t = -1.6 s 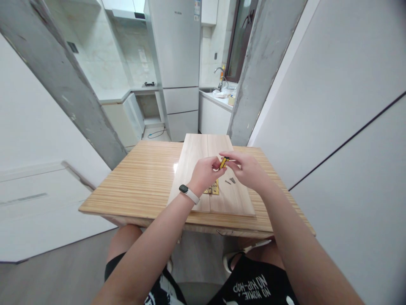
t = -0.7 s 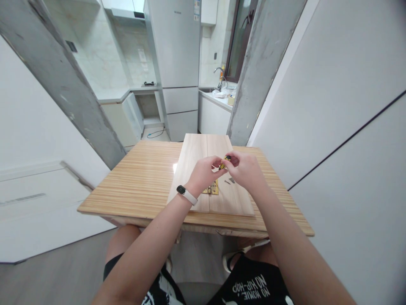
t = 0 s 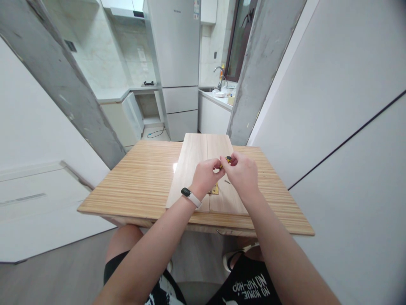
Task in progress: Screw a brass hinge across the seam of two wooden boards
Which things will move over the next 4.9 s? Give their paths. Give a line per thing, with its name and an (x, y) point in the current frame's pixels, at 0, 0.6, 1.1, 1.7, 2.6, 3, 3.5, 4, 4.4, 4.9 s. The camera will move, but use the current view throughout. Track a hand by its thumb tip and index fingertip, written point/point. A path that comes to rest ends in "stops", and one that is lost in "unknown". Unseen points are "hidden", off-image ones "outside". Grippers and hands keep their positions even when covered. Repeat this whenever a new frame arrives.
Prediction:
right hand: (222, 158)/(229, 166) (230, 162)/(221, 157) (230, 160)/(223, 155) (229, 158)/(228, 157) (226, 163)/(219, 157) (226, 161)/(221, 156) (226, 159)/(223, 153) (226, 162)/(220, 159) (225, 160)/(221, 157) (223, 160)/(223, 159)

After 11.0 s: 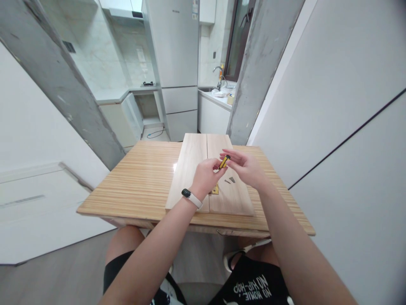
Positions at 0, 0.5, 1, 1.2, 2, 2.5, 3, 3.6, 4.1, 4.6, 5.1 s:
yellow and black screwdriver: (223, 164) (223, 162) (223, 162) (223, 163) (223, 164) (223, 164) (226, 161) (265, 185) (284, 207) (251, 191) (242, 181)
small dark screw: (227, 182) (227, 182) (227, 182) (227, 182) (227, 182) (227, 182) (227, 182) (227, 181) (201, 176) (203, 179) (205, 180)
left hand: (226, 167)/(222, 170) (225, 167)/(224, 168) (225, 167)/(224, 168) (224, 168)/(224, 168) (226, 169)/(223, 170) (225, 169)/(226, 167) (226, 169)/(227, 168) (225, 180)/(227, 180) (199, 175)/(200, 176) (201, 179)/(205, 179) (204, 181)/(208, 181)
right hand: (225, 163)/(220, 153) (224, 162)/(220, 156) (224, 160)/(221, 155) (224, 160)/(222, 154) (223, 161)/(220, 155) (224, 159)/(221, 157) (222, 161)/(223, 154) (258, 184)/(254, 178) (277, 206)/(276, 197) (245, 190)/(243, 182) (239, 179)/(235, 173)

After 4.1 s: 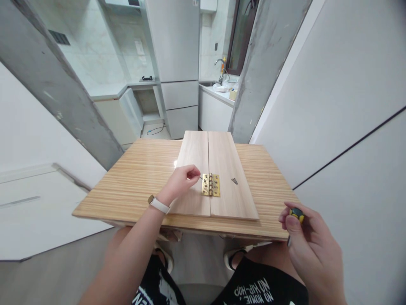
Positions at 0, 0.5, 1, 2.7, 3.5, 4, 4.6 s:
yellow and black screwdriver: (295, 218) (257, 198) (247, 187) (212, 160) (204, 163) stops
left hand: (200, 177)/(201, 178) (202, 181)/(206, 182) (205, 183)/(209, 183) stops
right hand: (287, 216)/(285, 205) (250, 198)/(248, 187) (245, 185)/(240, 178) (212, 147)/(210, 160) (205, 145)/(203, 156) (208, 145)/(199, 153) (207, 148)/(200, 154)

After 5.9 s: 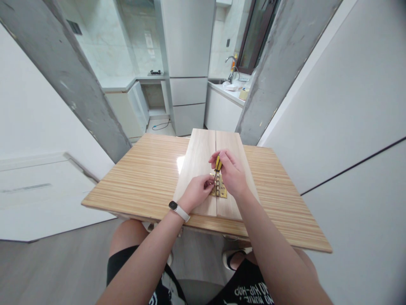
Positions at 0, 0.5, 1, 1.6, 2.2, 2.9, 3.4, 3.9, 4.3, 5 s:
left hand: (213, 185)/(219, 184) (213, 185)/(219, 184) (213, 186)/(219, 183) (209, 179)/(214, 174) (221, 169)/(220, 165) (220, 168)/(224, 164) (219, 167)/(220, 161) (215, 169)/(217, 167) (219, 174)/(219, 169) (220, 172)/(222, 167)
right hand: (222, 152)/(214, 158) (225, 151)/(214, 157) (216, 154)/(218, 158) (218, 154)/(214, 157) (214, 157)/(225, 163) (222, 159)/(214, 153) (218, 162)/(212, 156) (217, 163)/(215, 157) (214, 163)/(218, 162) (221, 161)/(213, 155)

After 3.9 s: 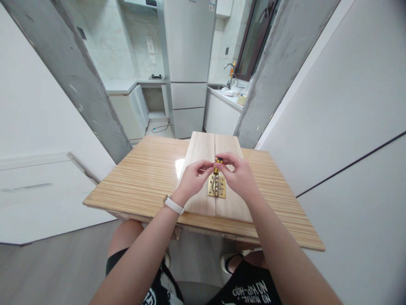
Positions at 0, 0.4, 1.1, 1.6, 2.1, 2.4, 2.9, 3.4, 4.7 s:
left hand: (215, 169)/(216, 168) (218, 174)/(218, 169) (219, 172)/(221, 167) (217, 171)/(215, 165) (217, 174)/(217, 169) (217, 173)/(218, 170) (220, 173)/(223, 167) (216, 172)/(216, 169) (220, 176)/(224, 171)
right hand: (216, 164)/(215, 158) (214, 163)/(218, 163) (220, 162)/(213, 156) (219, 164)/(214, 159) (214, 166)/(215, 166) (212, 165)/(219, 167) (222, 164)/(215, 157) (221, 166)/(216, 161) (219, 169)/(209, 161)

